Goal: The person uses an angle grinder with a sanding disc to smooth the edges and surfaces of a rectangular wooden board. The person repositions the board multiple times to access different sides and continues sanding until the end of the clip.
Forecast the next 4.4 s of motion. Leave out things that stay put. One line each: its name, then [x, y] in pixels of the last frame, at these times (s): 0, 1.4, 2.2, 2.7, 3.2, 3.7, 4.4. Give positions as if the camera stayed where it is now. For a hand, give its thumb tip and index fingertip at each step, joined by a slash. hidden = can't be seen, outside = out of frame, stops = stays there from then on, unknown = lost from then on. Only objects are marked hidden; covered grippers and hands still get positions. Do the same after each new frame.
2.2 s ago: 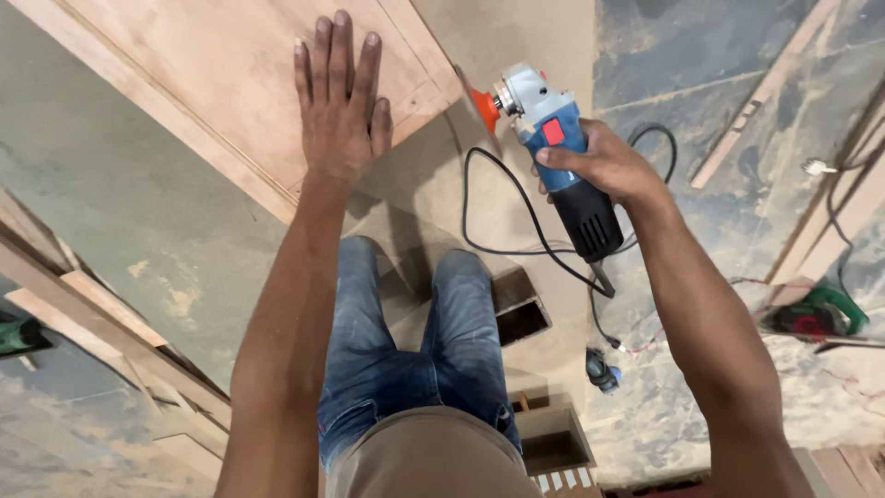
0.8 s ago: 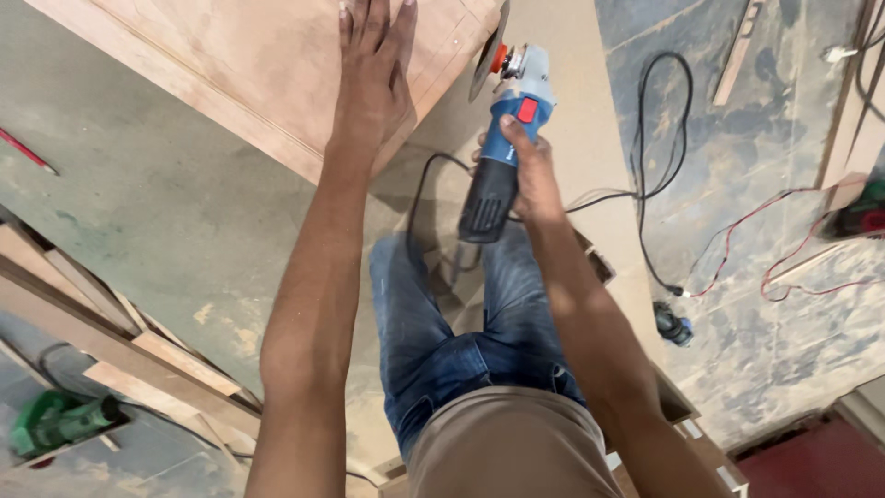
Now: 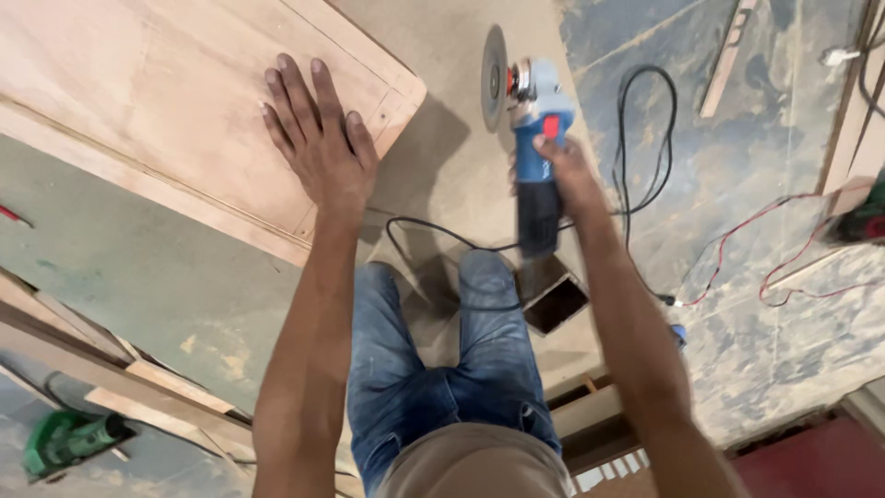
blue angle grinder with orange sanding disc: [538, 149] [448, 212] [531, 115] [513, 117] [463, 182] [404, 213] [523, 104]
rectangular wooden board: [187, 90] [237, 127] [173, 108] [157, 109] [144, 98] [180, 72] [146, 76]
left hand: [350, 110]/[318, 61] [347, 123]/[345, 81] [326, 119]/[294, 72] [318, 116]/[287, 69] [318, 110]/[292, 59] [321, 99]/[310, 48] [322, 95]/[288, 45]
right hand: [535, 138]/[524, 137] [442, 204]/[437, 204] [515, 120]/[515, 102] [496, 126]/[495, 108] [452, 178]/[455, 166] [407, 200]/[395, 199] [508, 98]/[504, 91]

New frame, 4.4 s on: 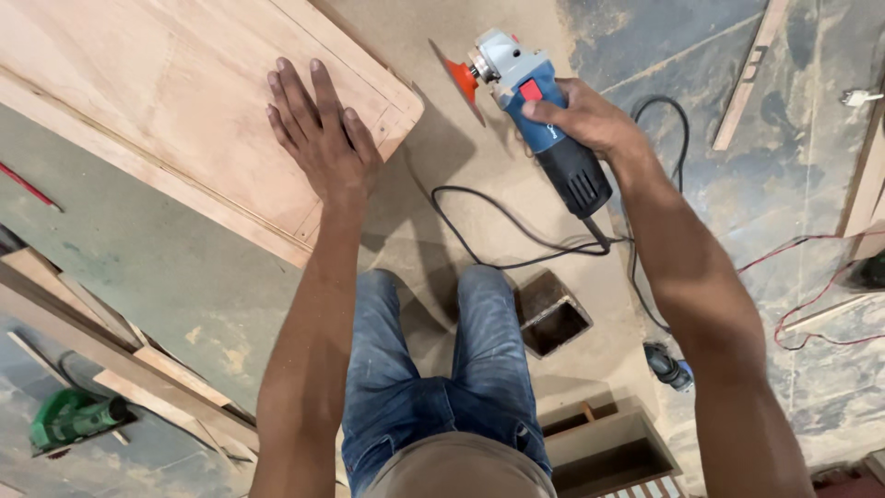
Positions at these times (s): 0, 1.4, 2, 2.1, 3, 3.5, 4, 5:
blue angle grinder with orange sanding disc: [541, 119] [442, 221] [568, 94] [564, 87] [513, 177] [450, 216] [554, 150] [519, 187]
rectangular wooden board: [187, 90] [260, 90] [210, 65] [213, 58] [234, 79] [271, 74] [243, 64] [237, 74]
left hand: [345, 109]/[316, 62] [349, 101]/[337, 57] [380, 102]/[357, 55] [380, 103]/[356, 55] [381, 97]/[360, 48] [396, 101]/[391, 51] [376, 100]/[344, 54] [372, 106]/[340, 57]
right hand: [525, 113]/[523, 107] [441, 213]/[437, 207] [555, 99]/[550, 90] [551, 91]/[548, 80] [502, 173]/[503, 163] [445, 206]/[437, 202] [557, 140]/[544, 137] [504, 193]/[512, 169]

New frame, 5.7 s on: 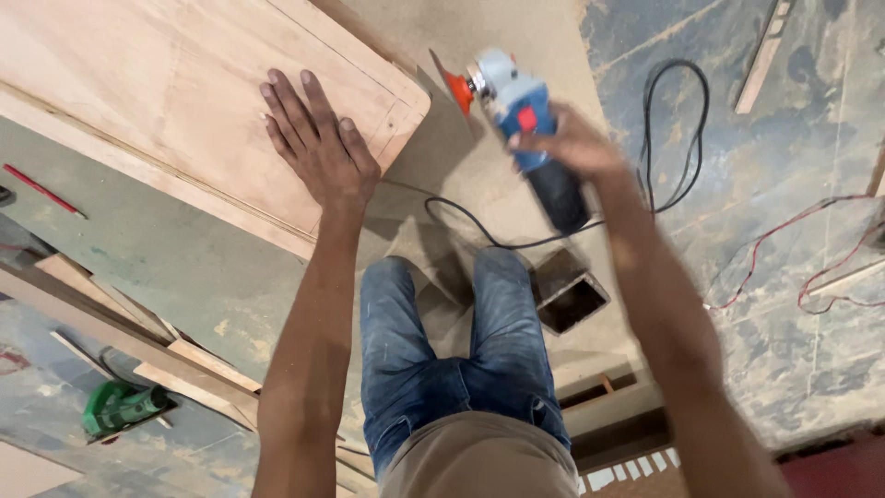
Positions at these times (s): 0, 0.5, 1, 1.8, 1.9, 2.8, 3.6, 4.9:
blue angle grinder with orange sanding disc: [530, 136] [527, 111] [445, 221] [550, 108] [542, 92] [485, 197] [567, 94] [456, 222]
rectangular wooden board: [187, 90] [189, 96] [206, 95] [209, 106] [217, 112] [233, 116] [201, 85] [229, 92]
left hand: [340, 118]/[303, 72] [335, 117]/[298, 70] [333, 117]/[295, 71] [338, 116]/[304, 72] [339, 117]/[306, 74] [350, 113]/[322, 67] [355, 118]/[324, 71] [345, 125]/[314, 76]
right hand: [513, 144]/[513, 123] [508, 122]/[505, 101] [430, 218]/[431, 209] [541, 86]/[536, 92] [533, 76]/[529, 82] [472, 199]/[478, 181] [551, 108]/[549, 87] [447, 217]/[446, 213]

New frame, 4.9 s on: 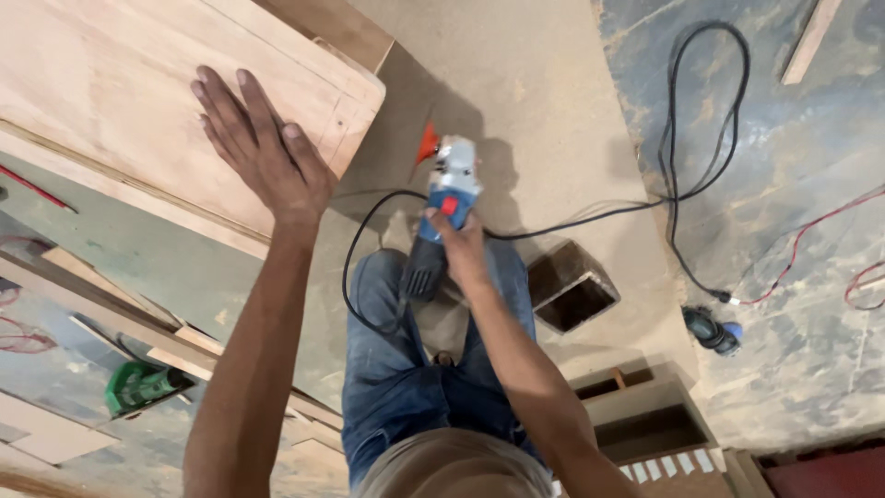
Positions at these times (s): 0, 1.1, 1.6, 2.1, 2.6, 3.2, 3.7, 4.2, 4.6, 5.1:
blue angle grinder with orange sanding disc: [442, 216] [491, 131] [470, 160] [423, 203] [411, 186] [413, 178] [406, 176] [408, 180] [421, 187] [421, 190]
rectangular wooden board: [152, 94] hidden [132, 109] [100, 203] stops
right hand: [430, 211]/[432, 205] [490, 135]/[503, 125] [478, 149]/[484, 140] [468, 140]/[471, 136] [472, 126]/[474, 121] [467, 131]/[471, 126] [463, 130]/[467, 125] [462, 131]/[466, 125] [466, 136]/[471, 130] [470, 133]/[476, 125]

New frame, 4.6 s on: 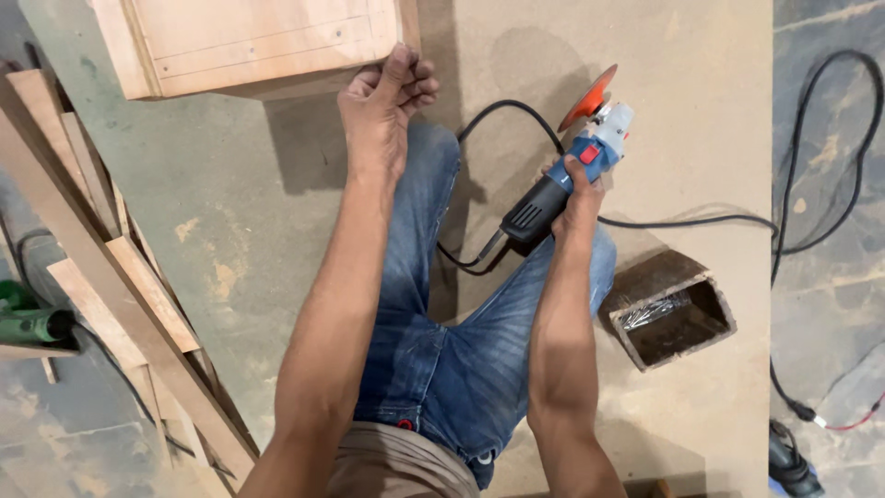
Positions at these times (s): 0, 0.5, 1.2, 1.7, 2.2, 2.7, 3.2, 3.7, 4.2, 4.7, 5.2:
blue angle grinder with orange sanding disc: [579, 166] [577, 169] [568, 167] [603, 164] [524, 327] [524, 327] [575, 157] outside outside outside outside
rectangular wooden board: [249, 35] [249, 35] [249, 35] [261, 3] outside outside outside outside outside outside outside
left hand: [401, 50]/[416, 56] [287, 83]/[292, 84] [430, 1]/outside outside [352, 123]/[338, 43] [183, 172]/[171, 115] [414, 42]/outside outside outside outside outside
right hand: [570, 156]/[572, 154] [575, 155]/[578, 151] [574, 151]/[582, 144] [586, 161]/[634, 171] [515, 17]/[516, 8] [449, 111]/[452, 105] [557, 158]/[611, 177] [577, 108]/[585, 106] outside/[610, 27] [585, 25]/[582, 38] [587, 10]/[585, 26]

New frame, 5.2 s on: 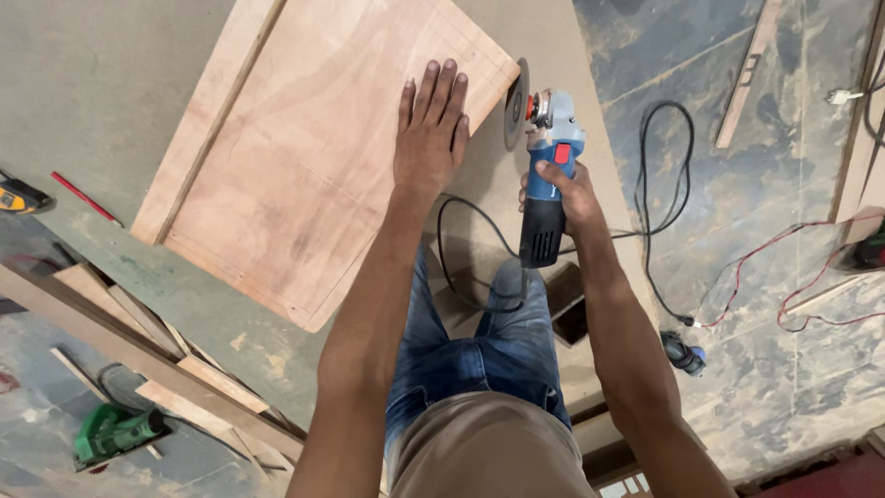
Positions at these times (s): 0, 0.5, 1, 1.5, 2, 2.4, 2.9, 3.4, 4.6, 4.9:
blue angle grinder with orange sanding disc: [550, 169] [558, 168] [564, 174] [556, 172] [555, 172] [631, 132] [619, 126] [605, 132] [519, 221] [529, 243]
rectangular wooden board: [318, 138] [323, 144] [326, 142] [324, 144] [326, 149] [316, 159] [316, 162] [308, 168] [319, 175] [328, 170]
left hand: [464, 118]/[463, 74] [462, 121]/[462, 77] [461, 124]/[461, 80] [462, 126]/[463, 82] [463, 119]/[460, 74] [461, 115]/[442, 71] [457, 118]/[440, 72] [455, 110]/[438, 65] [444, 114]/[448, 72] [442, 107]/[443, 65]
right hand: [542, 164]/[536, 158] [542, 166]/[536, 163] [543, 170]/[538, 169] [541, 172]/[537, 169] [542, 174]/[539, 167] [615, 140]/[608, 137] [599, 136]/[594, 135] [590, 138]/[588, 138] [510, 189]/[502, 188] [494, 208]/[485, 202]

